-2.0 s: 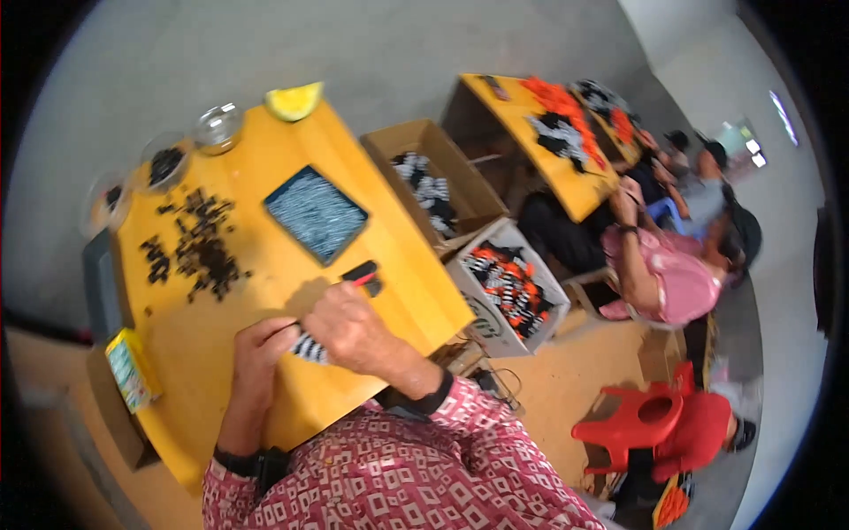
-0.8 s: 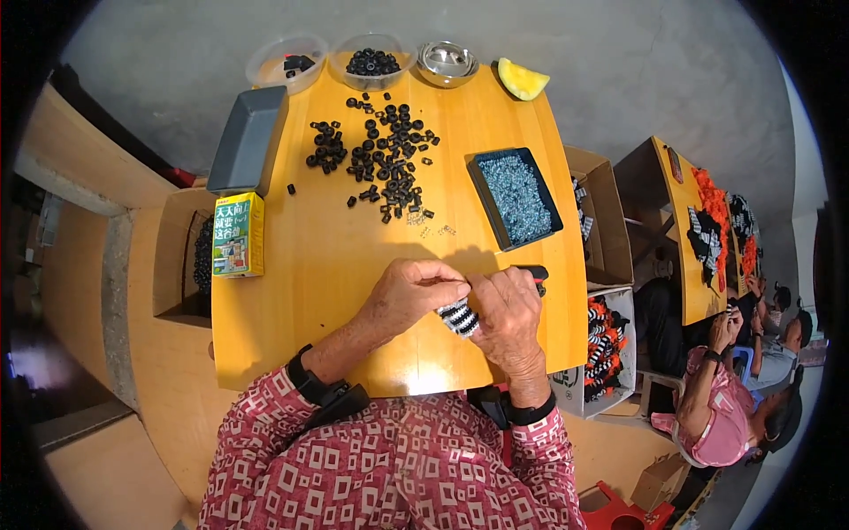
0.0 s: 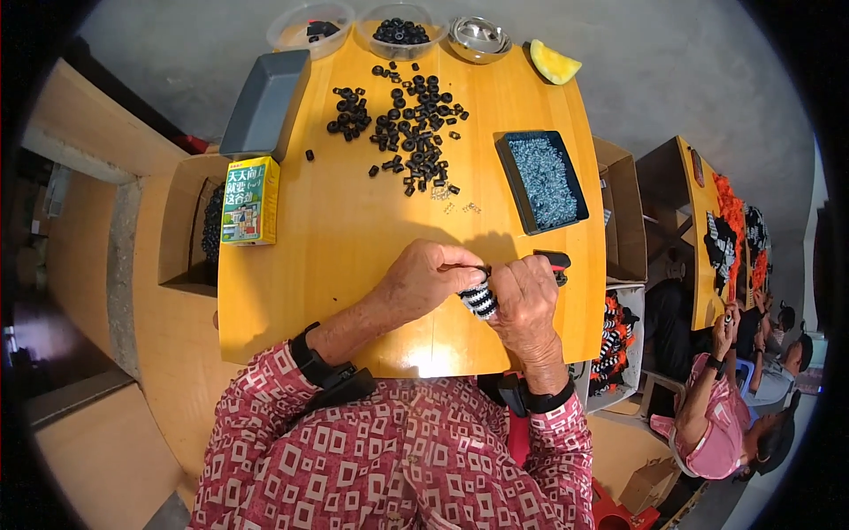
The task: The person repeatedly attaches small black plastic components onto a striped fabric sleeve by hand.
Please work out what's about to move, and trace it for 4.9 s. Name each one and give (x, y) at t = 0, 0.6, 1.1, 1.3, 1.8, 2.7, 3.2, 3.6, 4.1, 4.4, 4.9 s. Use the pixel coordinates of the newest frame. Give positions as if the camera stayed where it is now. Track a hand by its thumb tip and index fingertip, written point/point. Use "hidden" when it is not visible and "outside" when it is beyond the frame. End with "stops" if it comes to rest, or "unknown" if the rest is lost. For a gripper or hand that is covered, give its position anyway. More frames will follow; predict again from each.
black-and-white striped knit sleeve: (479, 299) (474, 295) (475, 288) (475, 289) (471, 292) (445, 313) (424, 299) (422, 301) (422, 297) (424, 290) (420, 297)
small black plastic ring: (486, 272) (482, 266) (482, 261) (482, 262) (470, 269) (445, 284) hidden hidden hidden hidden hidden
left hand: (476, 277)/(478, 274) (472, 269)/(475, 266) (471, 265)/(474, 261) (474, 266)/(474, 263) (473, 267)/(471, 265) (434, 291)/(440, 280) (177, 214)/(167, 192) outside/(431, 521) unknown
right hand: (488, 290)/(494, 275) (481, 280)/(494, 279) (484, 276)/(497, 273) (481, 277)/(496, 272) (479, 280)/(491, 278) (449, 301)/(459, 290) (421, 283)/(426, 275) (416, 286)/(419, 277) (421, 283)/(430, 280) (422, 274)/(428, 267) (418, 279)/(422, 271)

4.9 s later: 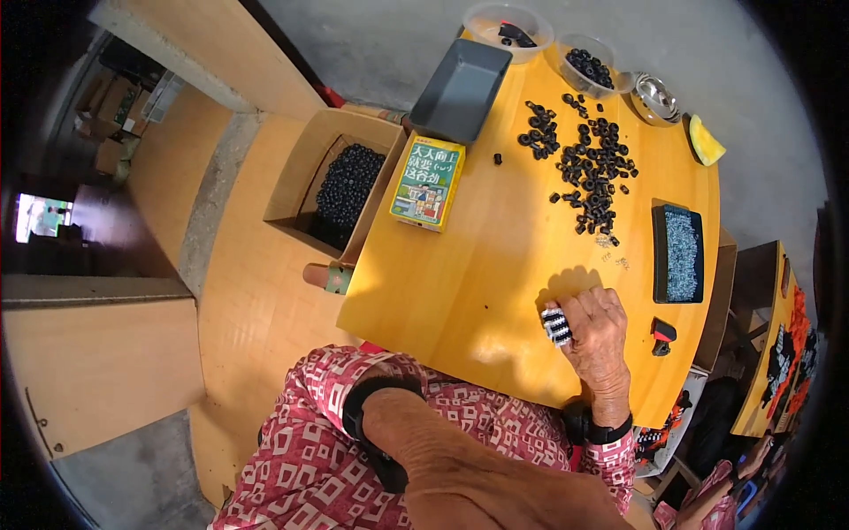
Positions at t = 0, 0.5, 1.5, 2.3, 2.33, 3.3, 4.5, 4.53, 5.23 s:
right hand: (559, 308)/(567, 303) (555, 315)/(564, 308) (555, 314)/(565, 310) (552, 330)/(553, 316) (552, 329)/(553, 315) (556, 333)/(555, 314) stops

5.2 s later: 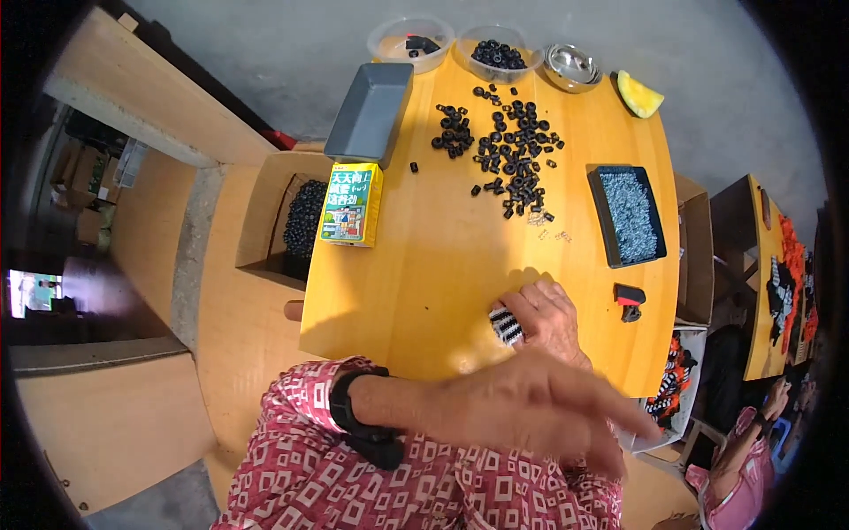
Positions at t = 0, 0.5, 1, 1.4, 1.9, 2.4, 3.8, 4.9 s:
black-and-white striped knit sleeve: (505, 326) (538, 229) (491, 152) (504, 162) (501, 278) (517, 304) (533, 322) (549, 251)
small black plastic ring: hidden hidden hidden hidden (487, 246) (505, 271) (522, 288) (486, 259)
left hand: (586, 436)/(635, 426) (467, 231)/(492, 235) (471, 230)/(495, 237) (472, 227)/(495, 232) (476, 239)/(489, 242) (497, 255)/(507, 265) (517, 283)/(521, 280) (473, 257)/(484, 248)
right hand: (504, 322)/(498, 303) (536, 221)/(530, 200) (505, 144)/(485, 131) (500, 155)/(498, 140) (497, 266)/(490, 235) (508, 288)/(513, 261) (520, 305)/(528, 276) (549, 242)/(545, 226)

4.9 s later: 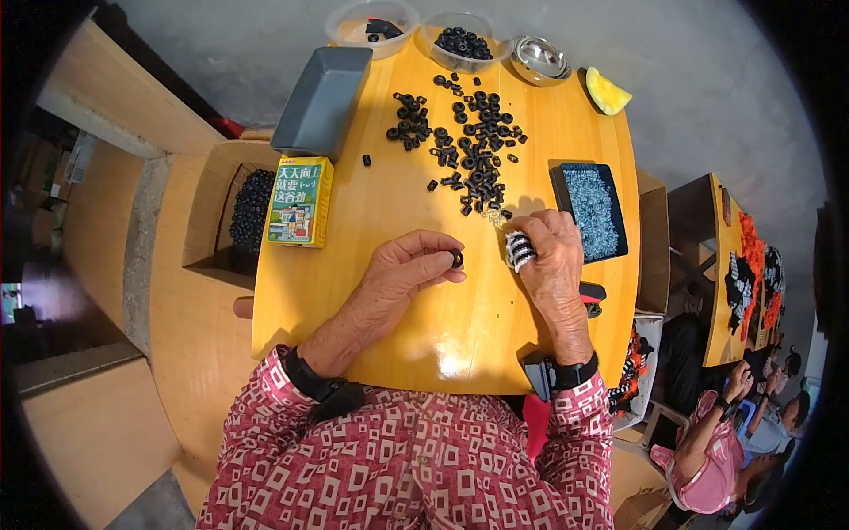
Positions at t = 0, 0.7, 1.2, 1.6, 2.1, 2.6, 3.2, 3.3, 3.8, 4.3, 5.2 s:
black-and-white striped knit sleeve: (520, 250) (505, 261) (503, 310) (504, 324) (514, 319) (552, 325) (563, 333) (568, 338) (566, 336) (573, 344) (553, 341)
small black plastic ring: (456, 258) (450, 251) (476, 288) (476, 292) (476, 294) (524, 305) (545, 311) (542, 307) (544, 311) (542, 309) (535, 301)
small metal spring: hidden hidden hidden hidden (492, 285) (537, 294) (552, 299) (554, 298) (555, 300) (560, 310) hidden
left hand: (443, 257)/(455, 246) (439, 250)/(450, 238) (469, 272)/(485, 276) (469, 279)/(481, 281) (472, 278)/(489, 281) (524, 288)/(535, 298) (547, 299)/(552, 308) (545, 296)/(552, 303) (546, 297)/(551, 304) (539, 314)/(544, 299) (524, 298)/(523, 288)
right hand: (520, 241)/(517, 225) (503, 250)/(505, 236) (477, 296)/(488, 274) (481, 305)/(493, 281) (495, 303)/(505, 276) (537, 307)/(548, 285) (548, 314)/(563, 292) (550, 313)/(570, 290) (542, 316)/(563, 298) (558, 320)/(574, 308) (544, 321)/(557, 308)

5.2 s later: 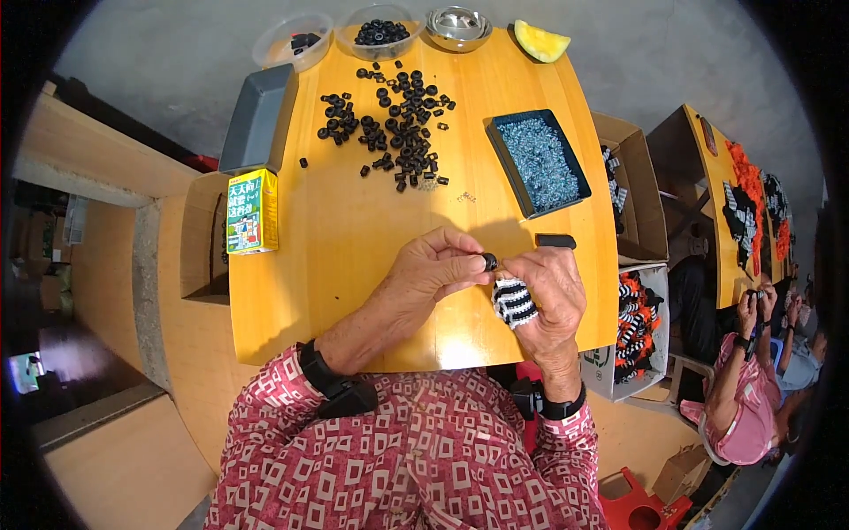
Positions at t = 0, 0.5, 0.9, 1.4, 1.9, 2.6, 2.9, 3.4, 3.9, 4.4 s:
black-and-white striped knit sleeve: (513, 301) (511, 306) (486, 313) (492, 295) (474, 190) (475, 230) (461, 275) (471, 289) (481, 299) (506, 308)
small black plastic ring: (488, 262) (485, 265) (477, 258) (463, 257) (456, 258) (435, 229) (440, 230) (451, 239) (461, 250) (472, 271)
small black plastic insert: hidden hidden hidden hidden hidden (457, 201) (445, 240) (454, 253) (465, 265) (488, 274)
left hand: (475, 261)/(475, 252) (475, 270)/(483, 256) (467, 258)/(480, 246) (453, 260)/(463, 248) (445, 258)/(460, 251) (426, 234)/(435, 223) (433, 236)/(438, 220) (447, 247)/(450, 230) (454, 258)/(460, 243) (463, 274)/(475, 259)
right hand: (502, 282)/(509, 264) (494, 285)/(504, 265) (485, 297)/(484, 263) (478, 273)/(481, 246) (477, 182)/(468, 163) (465, 216)/(463, 197) (456, 259)/(449, 233) (465, 272)/(459, 244) (474, 283)/(472, 256) (487, 290)/(495, 266)

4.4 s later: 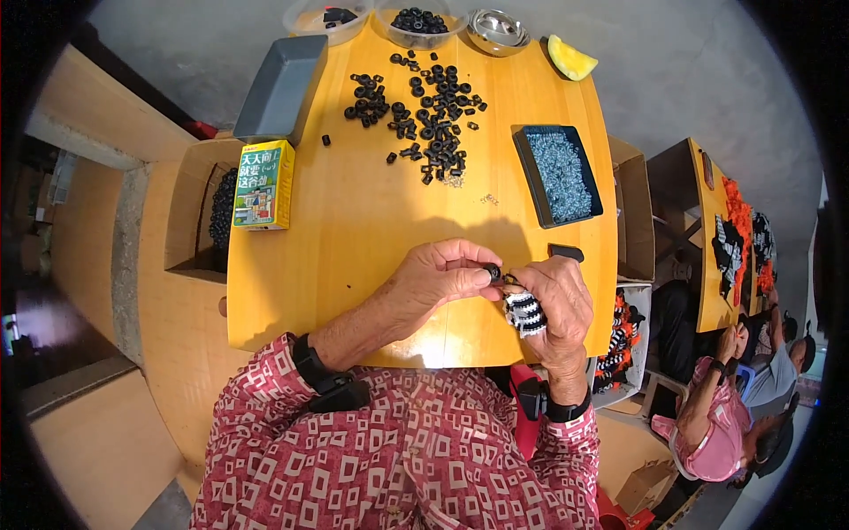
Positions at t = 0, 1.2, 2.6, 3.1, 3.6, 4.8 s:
small black plastic ring: (491, 273) (484, 288) (535, 278) hidden hidden (536, 283)
small black plastic insert: (509, 278) (490, 286) hidden hidden hidden hidden
left hand: (484, 276)/(494, 262) (481, 290)/(490, 281) (530, 275)/(534, 276) (524, 274)/(525, 275) (525, 279)/(521, 278) (532, 274)/(526, 284)
right hand: (506, 293)/(519, 271) (499, 312)/(496, 278) (529, 289)/(555, 258) (533, 296)/(547, 263) (531, 297)/(544, 266) (537, 290)/(552, 273)

